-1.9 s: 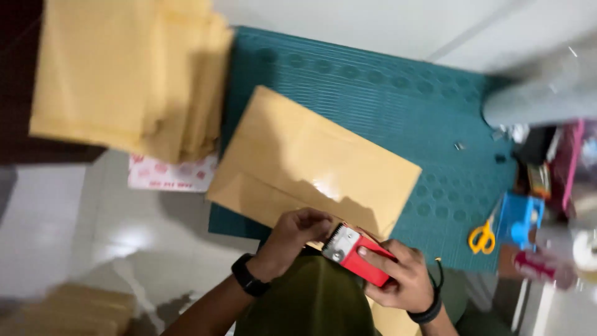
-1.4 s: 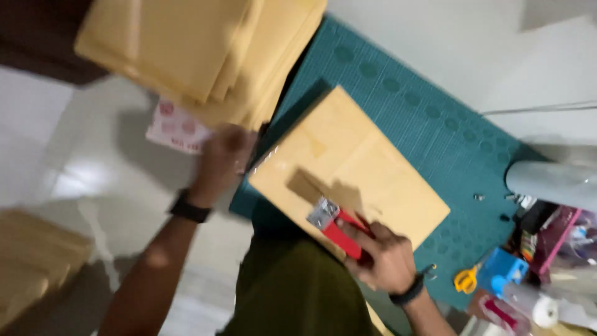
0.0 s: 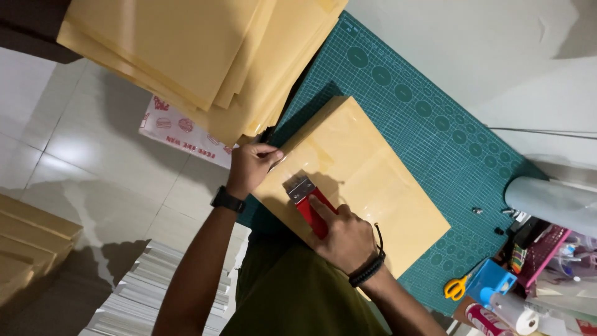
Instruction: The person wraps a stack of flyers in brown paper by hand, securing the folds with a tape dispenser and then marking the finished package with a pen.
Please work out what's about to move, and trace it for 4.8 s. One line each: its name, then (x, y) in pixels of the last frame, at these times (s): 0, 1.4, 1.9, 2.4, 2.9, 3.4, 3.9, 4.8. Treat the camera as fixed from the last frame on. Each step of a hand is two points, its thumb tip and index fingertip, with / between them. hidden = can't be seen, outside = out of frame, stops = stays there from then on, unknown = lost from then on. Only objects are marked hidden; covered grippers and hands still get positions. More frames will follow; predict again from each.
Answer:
brown paper-wrapped package: (353, 196) (340, 187) (336, 182) (336, 183) (350, 200) (350, 200) (347, 198) (322, 175)
red tape dispenser: (312, 205) (397, 295) (401, 297) (424, 325) (395, 323) (376, 261) (390, 279) (442, 301)
left hand: (283, 152)/(282, 150) (374, 271)/(387, 257) (387, 296)/(403, 286) (390, 304)/(394, 292) (372, 283)/(374, 282) (269, 142)/(269, 149) (293, 153)/(291, 139) (376, 280)/(379, 269)
right hand: (312, 235)/(311, 202) (398, 317)/(395, 284) (399, 313)/(397, 289) outside/(423, 315) outside/(398, 316) (380, 289)/(381, 255) (389, 304)/(390, 278) (436, 310)/(430, 285)

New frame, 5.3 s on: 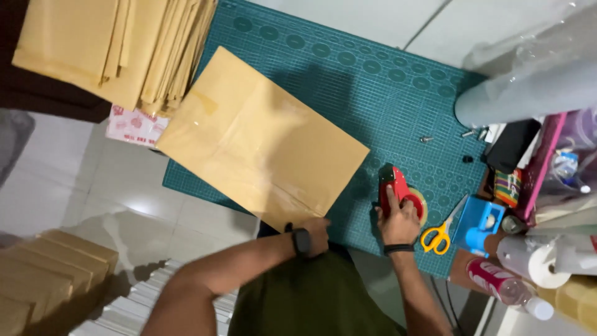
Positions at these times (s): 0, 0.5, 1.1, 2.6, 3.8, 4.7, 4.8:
brown paper-wrapped package: (263, 145) (267, 147) (273, 162) hidden (273, 169) (268, 169) (268, 170)
red tape dispenser: (399, 196) (387, 210) stops
left hand: (318, 244)/(315, 241) (175, 120)/(172, 108) (197, 205)/(193, 213) unknown
right hand: (377, 209)/(389, 188) (339, 203)/(355, 198) (335, 137)/(353, 133) (580, 191)/(590, 192) (312, 124)/(318, 123) (307, 124)/(312, 124) (307, 123)/(312, 123)

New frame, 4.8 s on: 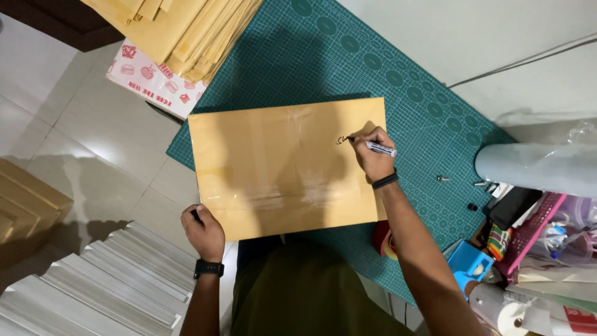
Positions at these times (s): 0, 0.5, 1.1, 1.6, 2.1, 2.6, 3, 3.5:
marker pen: (374, 146) (378, 148) (372, 157) (377, 154) (379, 152) (375, 172) (345, 245) (357, 271)
black marker cap: (196, 216) (197, 215) (199, 215) (197, 215) (196, 215) (210, 218) (297, 240) (327, 254)
left hand: (200, 206)/(201, 208) (199, 205)/(201, 208) (200, 205)/(202, 208) (200, 206)/(201, 209) (200, 206)/(201, 209) (207, 222)/(217, 208) (275, 246)/(298, 206) (320, 250)/(329, 234)
right hand: (355, 136)/(361, 138) (356, 138)/(362, 140) (353, 148)/(359, 150) (361, 146)/(366, 148) (363, 146)/(368, 148) (352, 169)/(358, 171) (314, 248)/(321, 239) (344, 269)/(347, 265)

